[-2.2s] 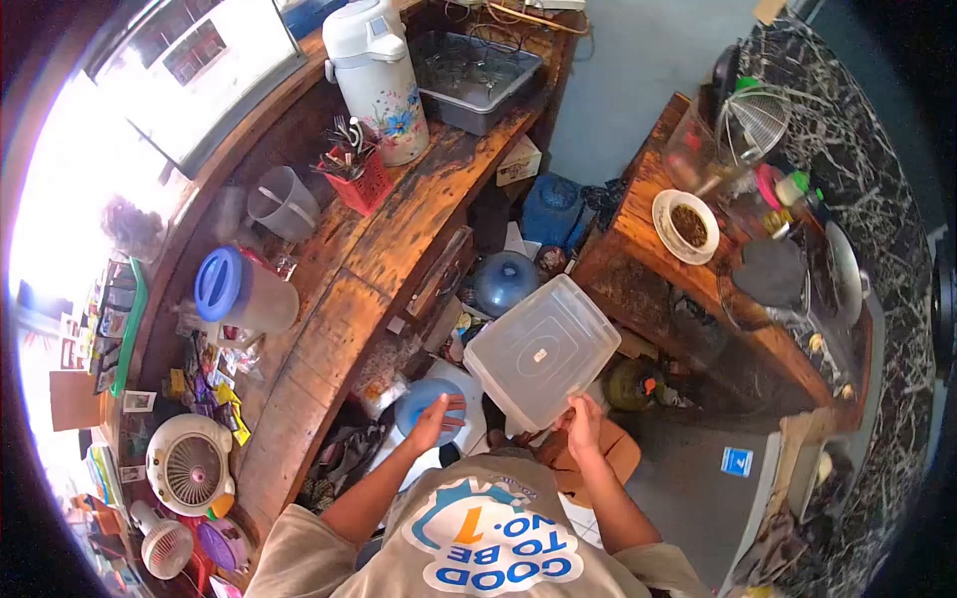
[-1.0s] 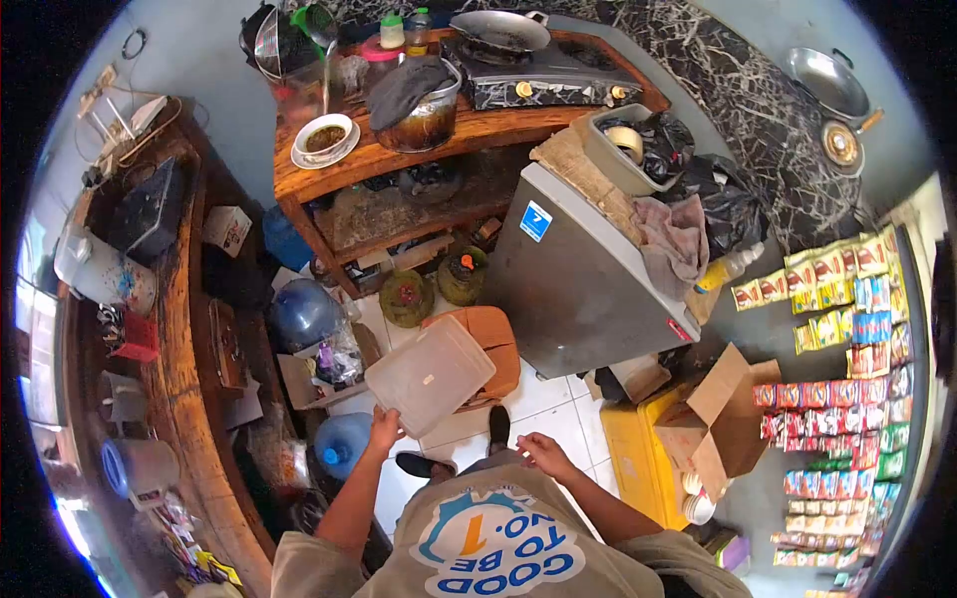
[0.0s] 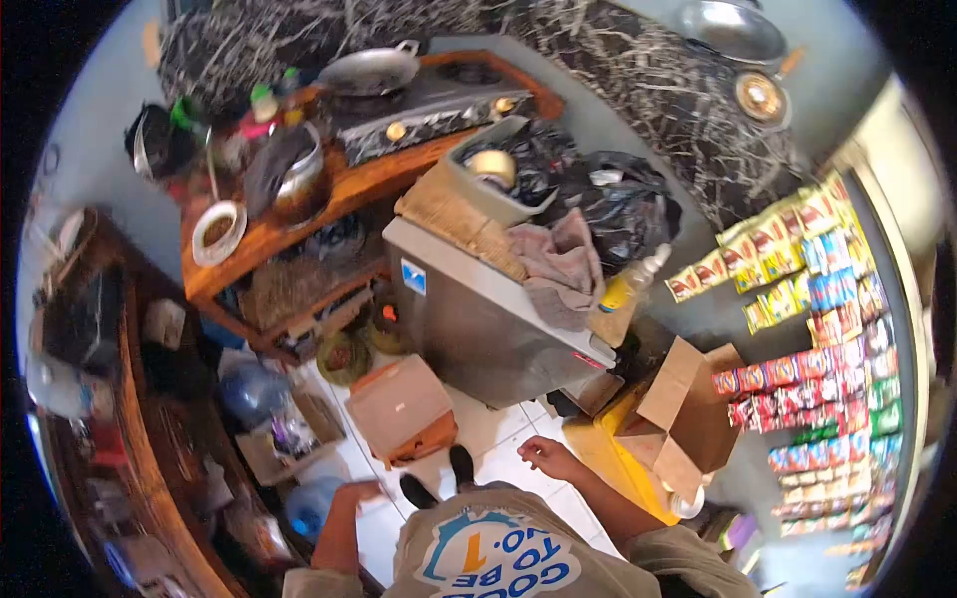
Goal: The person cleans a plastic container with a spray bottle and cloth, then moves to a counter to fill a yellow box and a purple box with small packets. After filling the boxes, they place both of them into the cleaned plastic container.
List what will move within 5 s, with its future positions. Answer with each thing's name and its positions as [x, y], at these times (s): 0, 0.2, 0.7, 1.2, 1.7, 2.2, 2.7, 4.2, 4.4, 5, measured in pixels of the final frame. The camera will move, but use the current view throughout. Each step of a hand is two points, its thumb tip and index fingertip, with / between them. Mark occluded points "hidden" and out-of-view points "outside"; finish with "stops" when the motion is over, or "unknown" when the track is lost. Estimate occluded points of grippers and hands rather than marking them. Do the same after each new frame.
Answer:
gray-brown checked cloth: [559, 266] [559, 266] [559, 266] [559, 266] [536, 284] [471, 424] [450, 520] [367, 549] [373, 543] [373, 498]
spray bottle with yellow liquid: [631, 281] [631, 281] [631, 281] [631, 281] [625, 281] [575, 396] [487, 477] [477, 499] [486, 480] [466, 408]
left hand: [389, 506]/[385, 489] [357, 540]/[377, 525] [431, 477]/[436, 441] [591, 337]/[572, 293] [537, 321]/[528, 304] [461, 440]/[472, 421] [412, 529]/[420, 508] [356, 572]/[341, 541] [374, 554]/[350, 529] [366, 501]/[359, 482]
right hand: [520, 452]/[521, 453] [524, 507]/[513, 502] [561, 432]/[570, 410] [618, 325]/[641, 302] [606, 303]/[612, 284] [560, 424]/[543, 389] [465, 501]/[459, 464] [460, 489]/[437, 442] [466, 469]/[448, 428] [442, 405]/[433, 393]

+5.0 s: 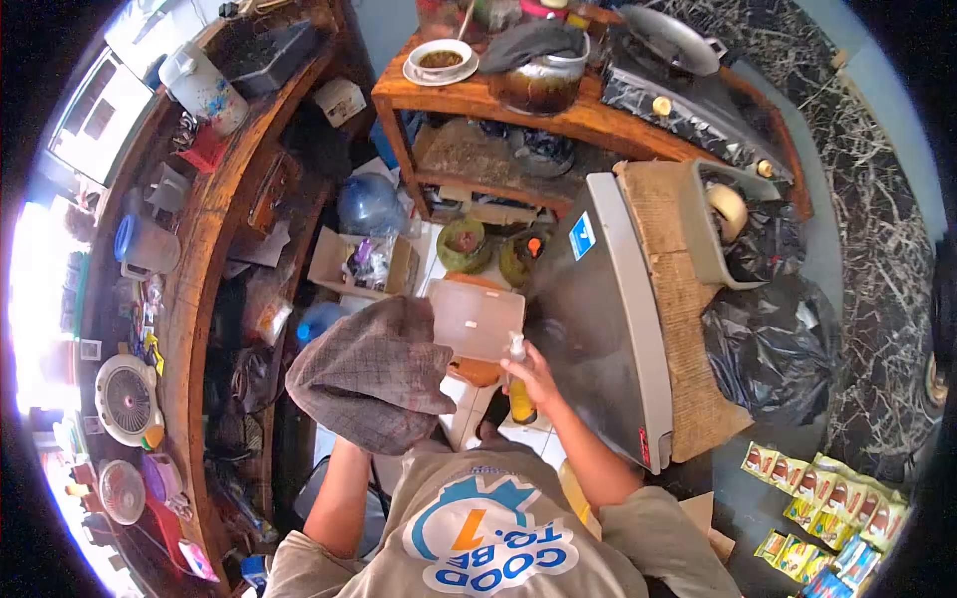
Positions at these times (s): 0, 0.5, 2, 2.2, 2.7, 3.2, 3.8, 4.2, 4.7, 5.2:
clear plastic container: [476, 320] [476, 320] [361, 311] [338, 328] [366, 295] [369, 276] [392, 264] [359, 292] [381, 286] [357, 290]
gray-brown checked cloth: [371, 374] [362, 389] [297, 338] [308, 357] [318, 317] [328, 316] [329, 279] [343, 327] [343, 325] [325, 298]
spray bottle with yellow liquid: [519, 381] [511, 368] [457, 361] [441, 370] [470, 351] [480, 359] [497, 347] [472, 364] [491, 363] [469, 360]
left hand: [363, 371]/[375, 351] [332, 386]/[349, 373] [350, 344]/[325, 341] [408, 375]/[383, 329] [397, 362]/[380, 320] [414, 378]/[422, 359] [374, 333]/[355, 305] [412, 362]/[386, 331] [406, 379]/[409, 345] [379, 347]/[359, 300]
right hand: [503, 359]/[506, 343] [492, 346]/[503, 335] [430, 366]/[444, 312] [413, 383]/[424, 326] [436, 363]/[457, 301] [445, 362]/[471, 302] [456, 351]/[489, 282] [438, 368]/[456, 316] [455, 366]/[481, 307] [434, 365]/[456, 308]

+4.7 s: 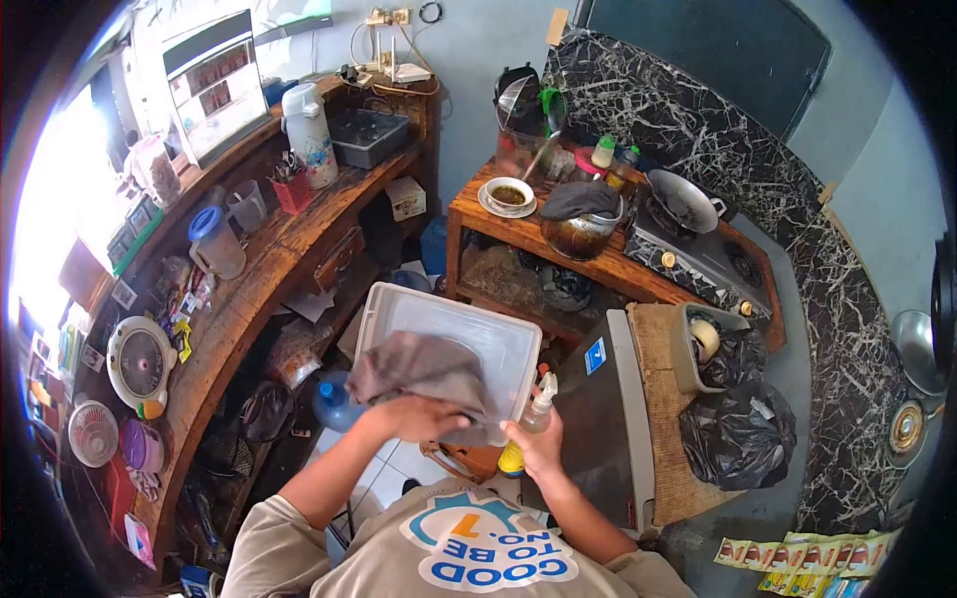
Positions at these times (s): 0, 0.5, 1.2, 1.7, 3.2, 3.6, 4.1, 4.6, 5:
clear plastic container: [449, 359] [429, 356] [464, 361] [466, 377] [465, 413] [442, 399] [440, 398] [455, 401] [478, 401]
gray-brown checked cloth: [423, 375] [413, 352] [422, 407] [424, 418] [441, 377] [445, 383] [425, 384] [456, 391] [425, 351]
spray bottle with yellow liquid: [529, 425] [514, 420] [546, 403] [519, 424] [538, 411] [526, 413] [533, 419] [554, 412] [568, 418]
left hand: [465, 425]/[464, 406] [450, 397]/[431, 364] [406, 384]/[395, 376] [411, 393]/[403, 391] [426, 394]/[443, 363] [484, 439]/[496, 411] [481, 435]/[484, 417] [500, 450]/[512, 418] [417, 362]/[422, 341]
right hand: [502, 424]/[525, 387] [487, 419]/[506, 385] [545, 377]/[552, 347] [502, 408]/[497, 387] [503, 427]/[517, 411] [498, 427]/[506, 404] [493, 430]/[511, 409] [519, 425]/[530, 408] [536, 421]/[549, 409]

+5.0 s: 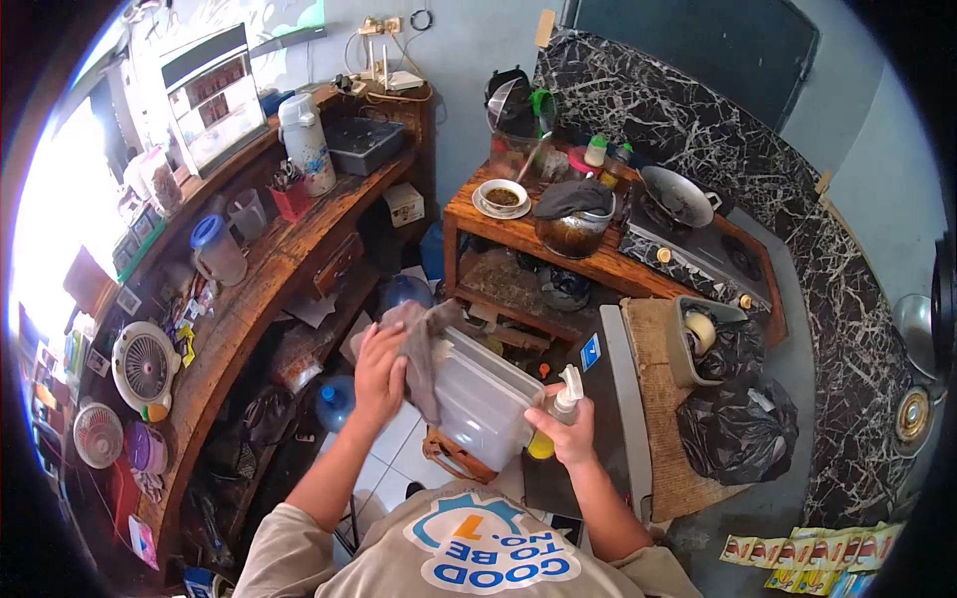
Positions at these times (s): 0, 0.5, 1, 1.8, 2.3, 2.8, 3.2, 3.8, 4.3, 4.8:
clear plastic container: [467, 395] [463, 391] [465, 372] [435, 365] [458, 388] [449, 398] [445, 406] [443, 413] [441, 402] [466, 417]
gray-brown checked cloth: [414, 347] [400, 332] [402, 328] [434, 380] [399, 398] [401, 411] [381, 420] [386, 415] [377, 373] [451, 343]
spray bottle with yellow liquid: [556, 411] [554, 409] [559, 416] [552, 411] [550, 414] [504, 419] [540, 390] [536, 407] [534, 410] [517, 414]
left hand: [407, 358]/[411, 337] [401, 352]/[414, 324] [398, 348]/[377, 311] [495, 426]/[498, 356] [405, 359]/[402, 369] [394, 360]/[409, 375] [367, 358]/[390, 352] [389, 354]/[407, 353] [378, 357]/[391, 355] [418, 384]/[428, 375]
right hand: [524, 414]/[538, 403] [525, 412]/[537, 396] [545, 404]/[549, 389] [520, 422]/[530, 404] [535, 406]/[533, 364] [480, 404]/[471, 386] [516, 405]/[522, 371] [511, 437]/[514, 427] [510, 419]/[516, 412] [488, 426]/[502, 420]

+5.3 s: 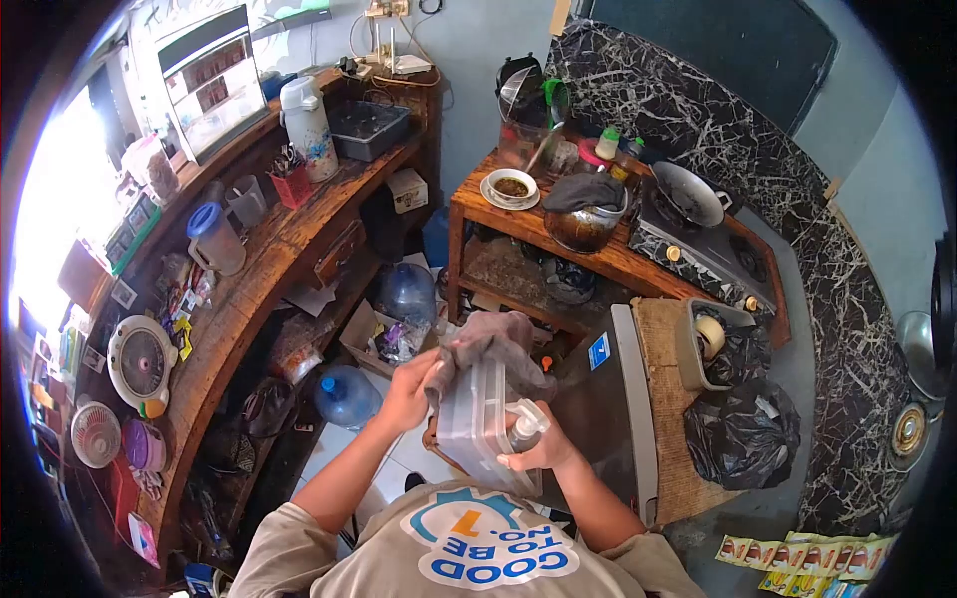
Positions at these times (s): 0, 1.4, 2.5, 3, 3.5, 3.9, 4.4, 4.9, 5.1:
clear plastic container: [478, 416] [497, 445] [464, 385] [465, 419] [477, 427] [500, 440] [498, 422] [507, 419] [507, 425]
gray-brown checked cloth: [486, 347] [446, 388] [390, 412] [372, 413] [387, 401] [444, 380] [439, 377] [467, 360] [475, 372]
spray bottle with yellow liquid: [523, 429] [505, 407] [516, 432] [576, 401] [574, 422] [551, 412] [564, 399] [551, 386] [543, 396]
left hand: [440, 362]/[449, 356] [468, 387]/[484, 372] [368, 369]/[383, 365] [360, 374]/[374, 347] [382, 368]/[402, 370] [457, 420]/[474, 396] [457, 387]/[470, 376] [468, 390]/[488, 359] [494, 439]/[507, 383]
right hand: [502, 458]/[493, 433] [498, 440]/[482, 406] [495, 404]/[488, 399] [559, 445]/[550, 385] [565, 468]/[541, 426] [522, 454]/[520, 419] [534, 440]/[532, 409] [519, 422]/[523, 404] [520, 423]/[527, 405]

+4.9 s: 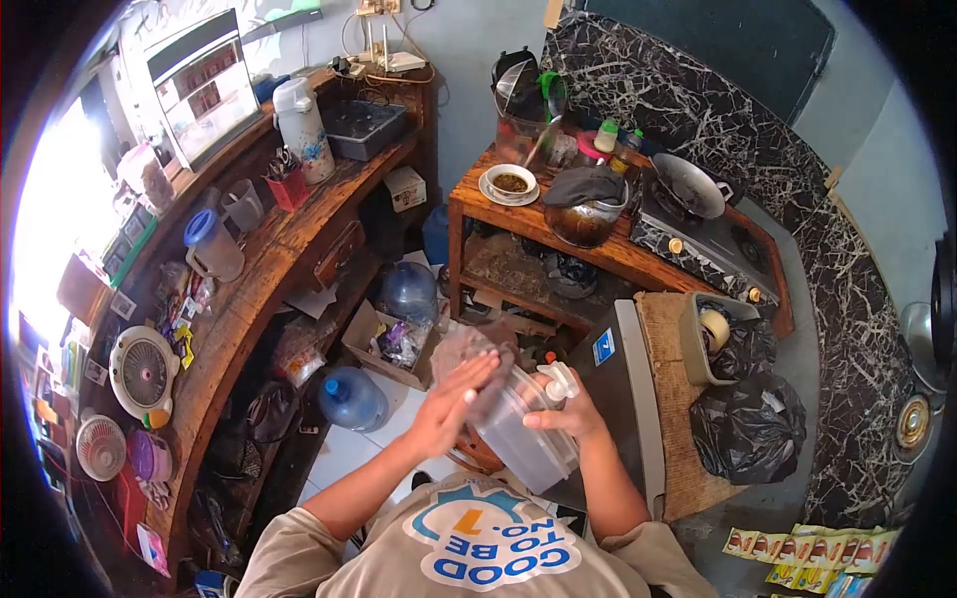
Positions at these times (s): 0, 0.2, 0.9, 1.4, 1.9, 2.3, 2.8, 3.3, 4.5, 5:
clear plastic container: [513, 423] [515, 431] [522, 411] [511, 392] [481, 415] stops
gray-brown checked cloth: [471, 363] [479, 376] [415, 437] [482, 447] [420, 439] [424, 437] [426, 444] [454, 424] [702, 433] [685, 430]
spray bottle with yellow liquid: [556, 387] [549, 397] [527, 430] [500, 404] [562, 434] [526, 492] [512, 474] [534, 462] [718, 481] [722, 484]
left hand: [473, 394]/[493, 361] [501, 443]/[512, 386] [415, 389]/[412, 410] [499, 451]/[459, 427] [441, 409]/[431, 417] [449, 415]/[439, 416] [394, 453]/[392, 439] [444, 424]/[458, 420] [676, 443]/[682, 402] [507, 458]/[509, 431]
right hand: [525, 424]/[528, 406] [527, 426]/[533, 407] [507, 451]/[511, 436] [487, 407]/[496, 399] [541, 434]/[549, 426] [514, 485]/[519, 484] [498, 466]/[504, 465] [522, 447]/[523, 448] [703, 475]/[726, 469] [627, 522]/[654, 503]

